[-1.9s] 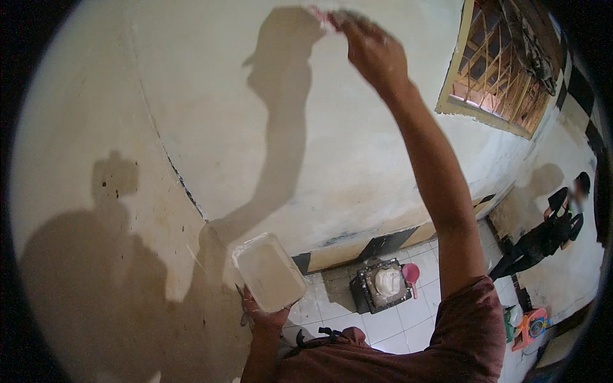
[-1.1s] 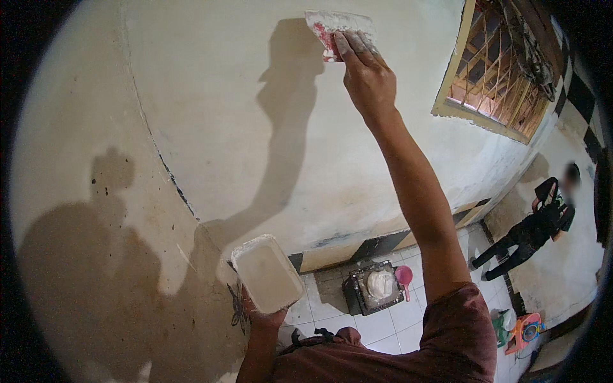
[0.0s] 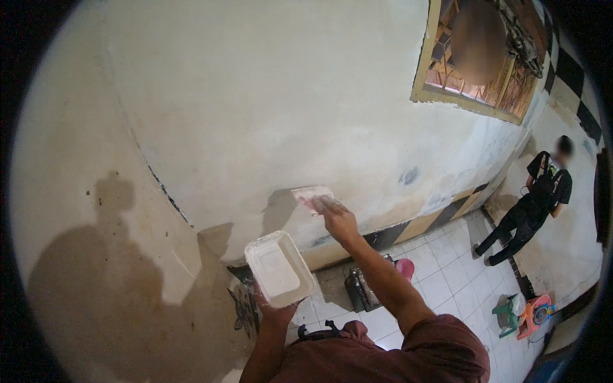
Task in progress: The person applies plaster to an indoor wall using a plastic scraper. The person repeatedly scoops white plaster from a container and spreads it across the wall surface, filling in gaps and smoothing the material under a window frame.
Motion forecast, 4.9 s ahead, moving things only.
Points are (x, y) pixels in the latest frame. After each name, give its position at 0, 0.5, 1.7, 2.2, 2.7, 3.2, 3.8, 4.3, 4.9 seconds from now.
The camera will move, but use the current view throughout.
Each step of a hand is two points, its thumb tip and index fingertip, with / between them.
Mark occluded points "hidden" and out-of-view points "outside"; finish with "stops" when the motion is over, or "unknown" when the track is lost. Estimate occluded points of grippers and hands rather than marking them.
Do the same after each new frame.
red plastic scraper: (312, 197) (335, 245) (346, 262) (354, 248) (340, 247) (284, 120) (254, 50) (274, 9) (207, 68)
rectangular plastic plaster container: (279, 269) (307, 262) (343, 272) (332, 267) (317, 260) (269, 242) (253, 259) (246, 266) (238, 271)
left hand: (257, 276)/(277, 260) (281, 271)/(302, 253) (319, 275)/(334, 256) (305, 275)/(327, 255) (289, 269)/(314, 251) (243, 248)/(265, 232) (226, 266)/(252, 250) (220, 276)/(246, 257) (214, 281)/(240, 260)
right hand: (326, 211)/(317, 199) (354, 237)/(349, 241) (356, 259)/(353, 265) (367, 245)/(362, 249) (357, 246)/(352, 245) (307, 123)/(300, 120) (259, 74)/(249, 58) (291, 28)/(286, 15) (222, 90)/(206, 75)

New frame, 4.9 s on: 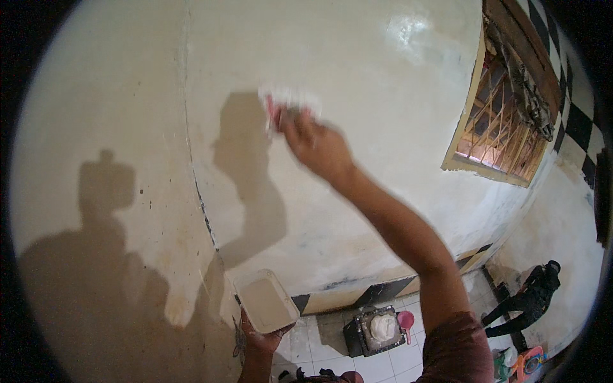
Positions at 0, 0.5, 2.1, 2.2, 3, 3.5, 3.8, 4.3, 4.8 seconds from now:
red plastic scraper: (287, 105) (312, 181) (358, 159) (367, 143) (408, 190) (248, 155) (317, 126) (317, 147) (310, 242)
left hand: (241, 307)/(268, 292) (246, 308)/(272, 295) (243, 311)/(266, 298) (242, 312)/(266, 299) (242, 313)/(263, 299) (236, 317)/(254, 301) (242, 315)/(262, 300) stops
right hand: (297, 130)/(286, 113) (320, 203)/(303, 193) (362, 180)/(356, 165) (370, 165)/(366, 150) (393, 197)/(407, 188) (247, 182)/(247, 160) (305, 158)/(299, 138) (320, 176)/(309, 157) (313, 256)/(304, 245)

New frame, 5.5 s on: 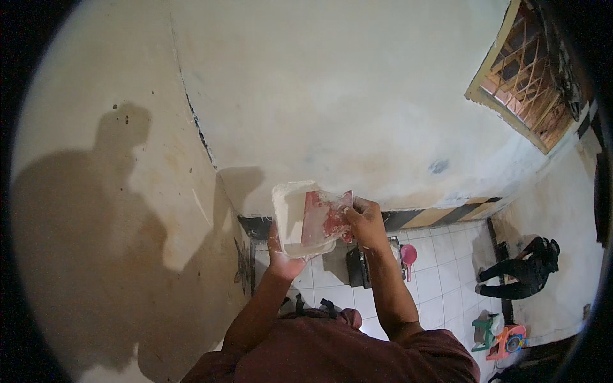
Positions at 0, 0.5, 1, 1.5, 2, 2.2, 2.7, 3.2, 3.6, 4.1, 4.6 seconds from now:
red plastic scraper: (326, 216) (352, 234) (416, 256) (446, 262) (440, 270) (438, 272) (433, 274) (433, 251) (448, 227) (460, 221) (491, 199)
rectangular plastic plaster container: (302, 219) (353, 235) (408, 264) (431, 269) (426, 273) (426, 276) (418, 276) (416, 253) (439, 227) (449, 219) (456, 215)
left hand: (276, 221)/(306, 207) (325, 229)/(349, 218) (392, 258)/(409, 248) (417, 268)/(432, 257) (415, 272)/(427, 261) (413, 273)/(430, 265) (406, 273)/(423, 266) (405, 246)/(419, 244) (432, 225)/(437, 221) (444, 213)/(450, 213) (446, 210)/(453, 209)
right hand: (346, 208)/(338, 209) (368, 227)/(362, 230) (431, 250)/(424, 251) (458, 263)/(453, 260) (454, 272)/(449, 269) (450, 274)/(445, 271) (445, 281)/(443, 277) (444, 260)/(444, 257) (458, 231)/(455, 230) (470, 228)/(468, 224) (497, 206)/(496, 201)

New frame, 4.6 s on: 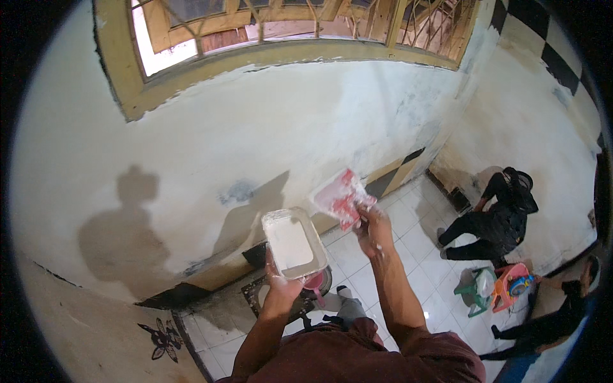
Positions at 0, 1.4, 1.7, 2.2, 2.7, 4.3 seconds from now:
red plastic scraper: (342, 197) (352, 108) (405, 89) (386, 95) (338, 113) (437, 165)
rectangular plastic plaster container: (294, 243) (328, 225) (337, 219) (324, 228) (330, 230) (420, 175)
left hand: (267, 248)/(289, 235) (320, 241)/(323, 223) (335, 237)/(336, 220) (313, 250)/(319, 228) (352, 246)/(328, 233) (421, 180)/(416, 170)
right hand: (359, 202)/(355, 194) (356, 124)/(357, 116) (392, 94)/(395, 97) (381, 103)/(383, 101) (344, 129)/(345, 123) (444, 161)/(440, 162)

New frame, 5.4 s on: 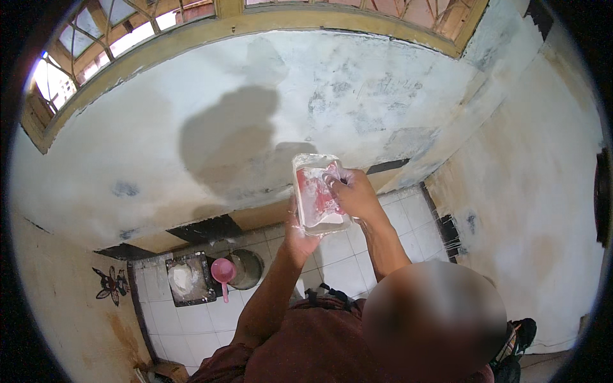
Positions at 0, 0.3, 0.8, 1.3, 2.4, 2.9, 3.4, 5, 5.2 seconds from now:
red plastic scraper: (320, 194) (331, 183) (338, 181) (341, 186) (355, 152) (342, 124) (349, 102) (331, 42) (344, 119)
rectangular plastic plaster container: (320, 194) (317, 193) (321, 186) (325, 180) (342, 177) (332, 177) (318, 203) (314, 207) (314, 208)
right hand: (332, 179)/(328, 185) (348, 175)/(342, 178) (358, 180)/(351, 176) (355, 175)/(354, 177) (373, 148)/(368, 149) (351, 125)/(348, 123) (353, 96)/(351, 99) (341, 42)/(332, 44) (356, 117)/(352, 122)

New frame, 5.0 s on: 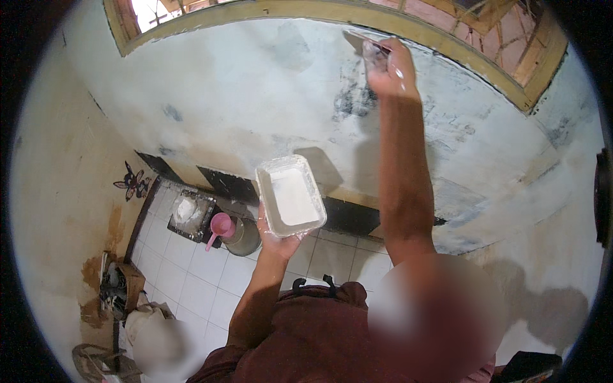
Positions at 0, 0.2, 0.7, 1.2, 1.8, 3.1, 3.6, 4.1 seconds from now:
red plastic scraper: (372, 44) (342, 116) (318, 201) (305, 197) (318, 199) (319, 200) (326, 204) (340, 187)
rectangular plastic plaster container: (290, 195) (291, 197) (296, 200) (307, 205) (312, 201) (322, 199) stops
left hand: (262, 198)/(290, 185) (264, 201)/(290, 184) (274, 203)/(298, 189) (280, 203)/(304, 193) (290, 197)/(312, 187) (298, 197)/(319, 187) (308, 201)/(322, 190) (296, 196)/(322, 186)
right hand: (382, 46)/(372, 46) (356, 118)/(352, 123) (330, 181)/(338, 188) (312, 182)/(321, 186) (329, 184)/(334, 191) (331, 183)/(336, 187) (338, 188)/(340, 195) (360, 184)/(354, 183)

